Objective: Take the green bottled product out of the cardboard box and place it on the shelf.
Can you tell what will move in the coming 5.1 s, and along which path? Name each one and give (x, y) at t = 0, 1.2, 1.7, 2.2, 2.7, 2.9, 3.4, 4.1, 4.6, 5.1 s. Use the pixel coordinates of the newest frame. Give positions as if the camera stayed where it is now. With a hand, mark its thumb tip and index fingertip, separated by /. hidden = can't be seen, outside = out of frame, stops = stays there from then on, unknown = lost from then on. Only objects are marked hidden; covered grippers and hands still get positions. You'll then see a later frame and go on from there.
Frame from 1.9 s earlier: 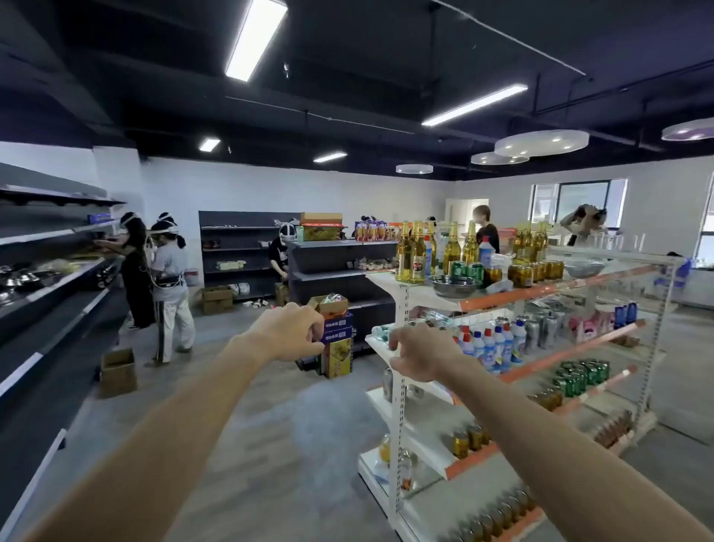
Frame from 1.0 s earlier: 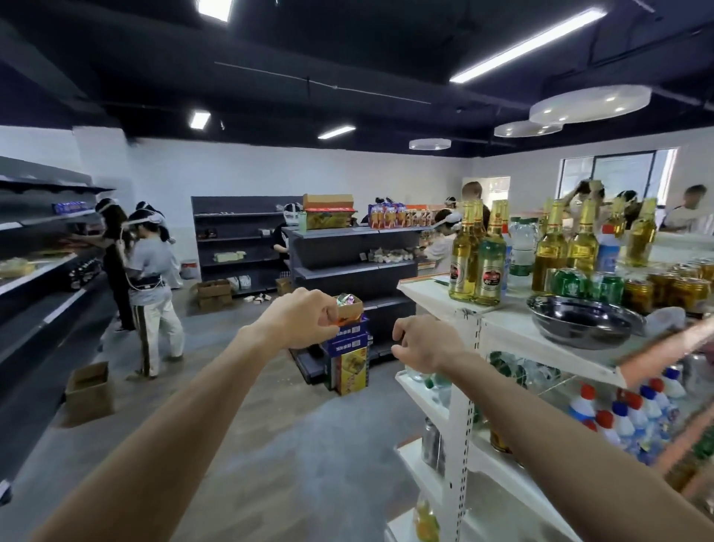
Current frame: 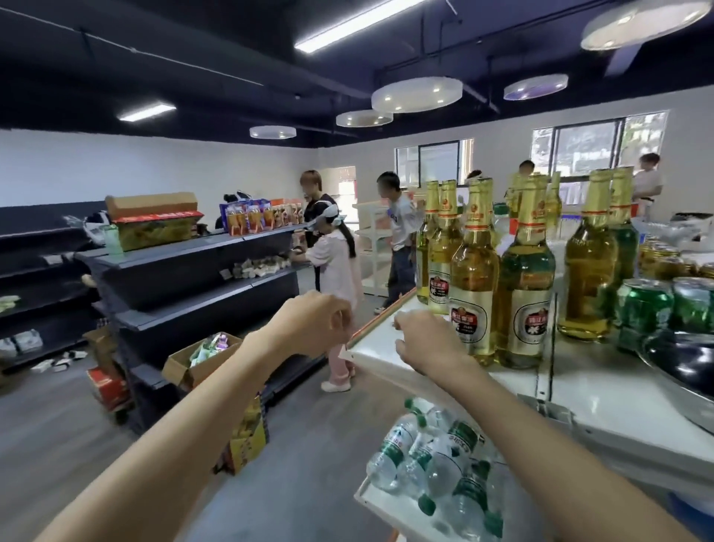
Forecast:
dark green tube with white cap: hidden (404, 313) (298, 263) (151, 287) (113, 284) (134, 269) (171, 243) (158, 229) stops
left hand: (346, 328)/(349, 324) (399, 314)/(408, 307) (287, 262)/(291, 249) (152, 288)/(149, 284) (117, 288)/(114, 284) (135, 271)/(130, 270) (169, 244)/(165, 243) (158, 232)/(156, 232) (158, 233)/(156, 234) (154, 237)/(150, 239)
right hand: (402, 336)/(400, 327) (408, 320)/(412, 309) (298, 277)/(312, 275) (160, 306)/(174, 297) (121, 304)/(134, 298) (138, 287)/(149, 283) (172, 258)/(179, 255) (159, 242)/(165, 241) (159, 243)/(163, 241) (153, 245)/(159, 244)

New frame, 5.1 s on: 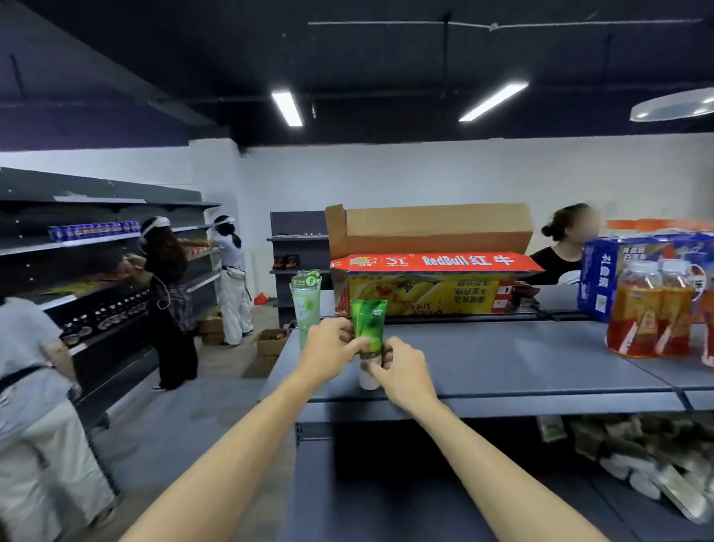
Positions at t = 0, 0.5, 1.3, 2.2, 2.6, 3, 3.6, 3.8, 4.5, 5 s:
dark green tube with white cap: (368, 338) (359, 319) (351, 304) (351, 300) (350, 298) (349, 306) stops
left hand: (369, 340)/(359, 342) (357, 319)/(350, 327) (345, 308)/(350, 312) (349, 302)/(340, 299) (353, 309)/(340, 298) (353, 326)/(348, 320) outside outside outside outside
right hand: (362, 362)/(379, 361) (357, 339)/(367, 341) (353, 325)/(357, 326) (358, 333)/(357, 333) unknown

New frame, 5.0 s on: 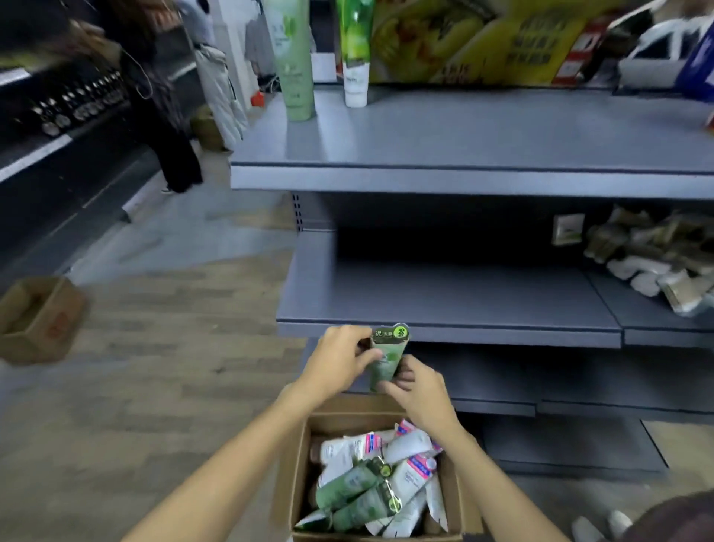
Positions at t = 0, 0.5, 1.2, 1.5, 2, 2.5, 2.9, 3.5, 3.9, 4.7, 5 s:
pale green cleanser tube: (387, 355) (356, 168) (288, 81) (293, 81) (293, 77) (296, 81) (295, 81) (291, 75) (285, 52) stops
left hand: (380, 352)/(365, 353) (342, 139)/(343, 132) (271, 50)/(269, 34) (274, 45)/(271, 31) (269, 39)/(268, 22) (271, 40)/(270, 21) (269, 37)/(267, 22) (266, 17)/(245, 6) (307, 30)/(286, 20) (378, 301)/(366, 290) (382, 401)/(370, 393)
right hand: (379, 387)/(386, 372) (347, 218)/(355, 197) (283, 114)/(296, 111) (285, 111)/(306, 104) (282, 107)/(302, 96) (284, 107)/(303, 97) (280, 104)/(299, 94) (292, 103)/(319, 92) (312, 102)/(342, 94) (386, 335)/(400, 318) (395, 425)/(410, 408)

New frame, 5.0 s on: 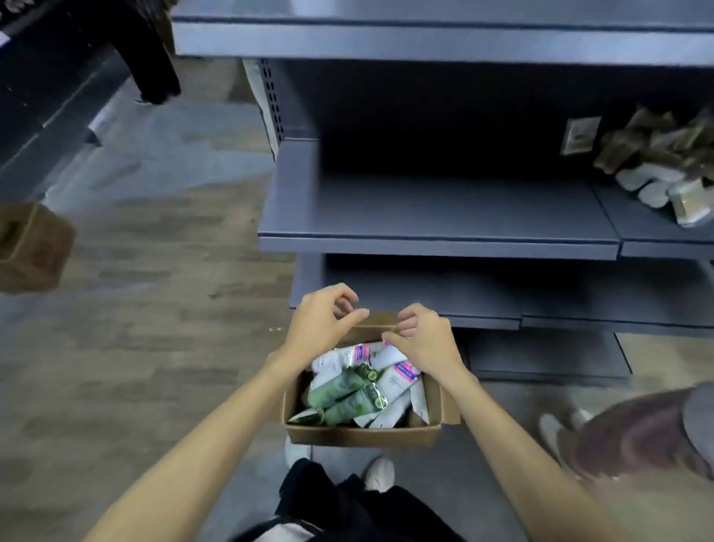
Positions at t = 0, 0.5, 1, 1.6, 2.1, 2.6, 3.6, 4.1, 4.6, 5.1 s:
pale green cleanser tube: (340, 386) (340, 386) (355, 368) (369, 235) outside outside outside stops
left hand: (368, 314)/(356, 306) (354, 377)/(350, 364) (349, 386)/(348, 377) (366, 256)/(364, 242) outside outside outside outside outside outside
right hand: (382, 337)/(397, 322) (384, 386)/(397, 375) (377, 403)/(388, 395) (359, 292)/(367, 272) (328, 40)/(336, 13) outside outside outside outside outside

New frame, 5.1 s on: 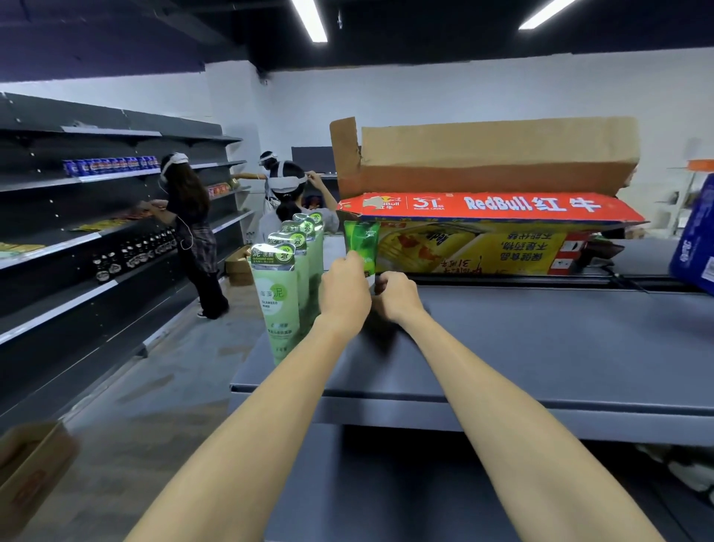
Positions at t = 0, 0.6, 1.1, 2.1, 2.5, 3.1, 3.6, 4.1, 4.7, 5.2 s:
dark green tube with white cap: (363, 250) (409, 264) (413, 261) (411, 244) stops
left hand: (352, 281)/(357, 276) (388, 279)/(382, 267) (392, 284)/(387, 271) (423, 395)/(412, 376) outside/(423, 520) outside outside outside outside outside
right hand: (370, 297)/(376, 302) (400, 299)/(412, 295) (402, 300)/(414, 295) (443, 425)/(457, 388) outside/(465, 529) outside outside outside outside outside

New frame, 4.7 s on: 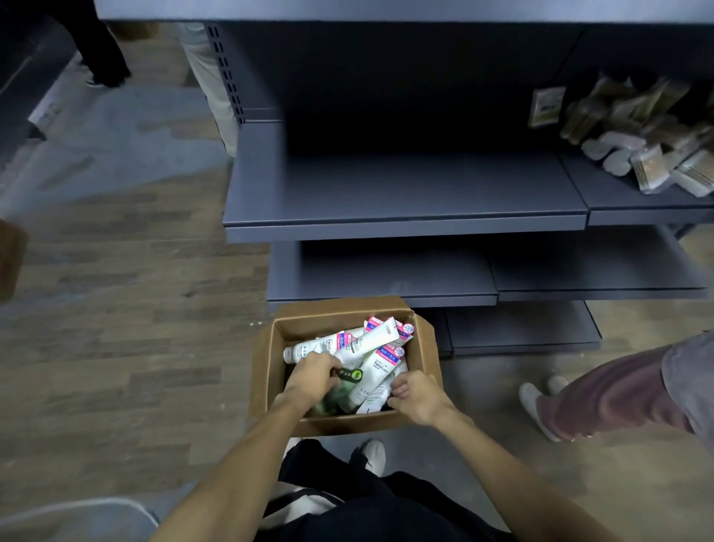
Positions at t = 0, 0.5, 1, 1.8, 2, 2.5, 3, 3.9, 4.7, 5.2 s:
pale green cleanser tube: (341, 386) (370, 323) hidden hidden hidden hidden hidden hidden outside outside
left hand: (336, 379)/(340, 364) (353, 304)/(352, 300) (371, 174)/(369, 139) outside outside outside outside outside outside outside
right hand: (391, 400)/(394, 393) (361, 342)/(369, 329) (367, 226)/(368, 203) outside outside outside outside outside outside outside

